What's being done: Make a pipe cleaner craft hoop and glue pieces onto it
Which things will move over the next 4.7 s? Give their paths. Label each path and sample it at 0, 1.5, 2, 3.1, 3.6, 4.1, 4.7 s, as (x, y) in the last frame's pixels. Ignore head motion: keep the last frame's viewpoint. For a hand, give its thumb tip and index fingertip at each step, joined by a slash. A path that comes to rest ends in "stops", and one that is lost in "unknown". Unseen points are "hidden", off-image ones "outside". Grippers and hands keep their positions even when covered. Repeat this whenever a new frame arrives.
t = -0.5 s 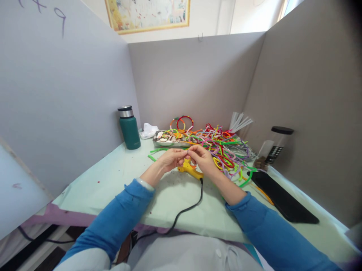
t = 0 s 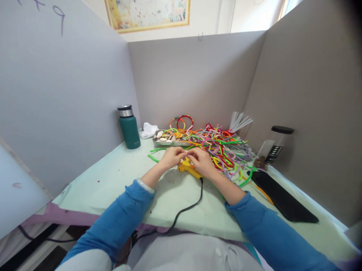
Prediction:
yellow hot glue gun: (188, 167) (188, 167) (188, 167) (188, 167) (188, 167) (188, 165) (206, 144)
multicolored pipe cleaner hoop: (185, 157) (186, 156) (186, 155) (185, 157) (186, 157) (176, 153) (176, 152)
left hand: (188, 154)/(186, 158) (188, 154)/(188, 156) (187, 153)/(187, 155) (189, 153)/(188, 155) (188, 153)/(187, 155) (179, 148)/(177, 150) (178, 148)/(178, 147)
right hand: (189, 156)/(187, 156) (191, 154)/(189, 156) (189, 153)/(188, 154) (189, 154)/(187, 153) (189, 154)/(187, 154) (187, 173)/(191, 165) (197, 147)/(195, 147)

